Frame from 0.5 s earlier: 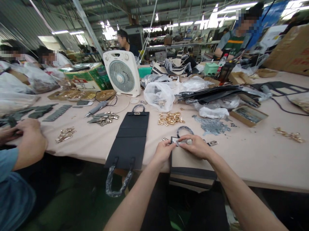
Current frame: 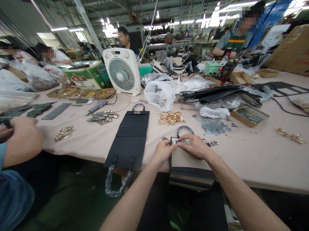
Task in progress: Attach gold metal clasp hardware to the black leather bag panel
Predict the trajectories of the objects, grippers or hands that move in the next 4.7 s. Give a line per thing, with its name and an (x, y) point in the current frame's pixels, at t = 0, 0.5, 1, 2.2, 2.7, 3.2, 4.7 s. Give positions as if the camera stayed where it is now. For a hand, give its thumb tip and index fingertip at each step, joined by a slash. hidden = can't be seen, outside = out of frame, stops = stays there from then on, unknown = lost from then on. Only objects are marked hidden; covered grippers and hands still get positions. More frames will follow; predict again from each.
small round-headed metal pressing tool: (188, 142) (186, 140) (184, 140) (175, 135) (174, 135) (173, 136) (173, 138)
left hand: (178, 145)/(178, 143) (175, 146)/(175, 143) (173, 146)/(176, 143) (175, 145)/(175, 146) (175, 145)/(175, 146) (175, 145)/(174, 146) (182, 150)/(175, 139)
right hand: (180, 144)/(178, 142) (179, 143)/(178, 142) (179, 143)/(178, 142) (176, 117)/(176, 126) (172, 122)/(174, 129) (171, 123)/(174, 131) (174, 122)/(176, 131)

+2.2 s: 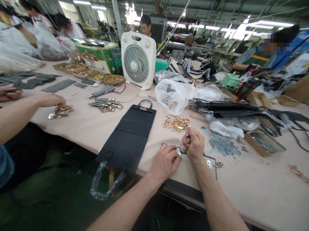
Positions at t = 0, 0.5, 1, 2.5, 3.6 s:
small round-headed metal pressing tool: (184, 148) (183, 148) (183, 149) (183, 151) (190, 155)
left hand: (180, 157)/(180, 159) (180, 157)/(179, 158) (180, 157)/(179, 158) (186, 165)/(181, 150) (186, 164)/(181, 151)
right hand: (190, 128)/(188, 137) (185, 132)/(184, 140) (184, 133)/(184, 142) (188, 133)/(187, 144) (197, 139)/(196, 151)

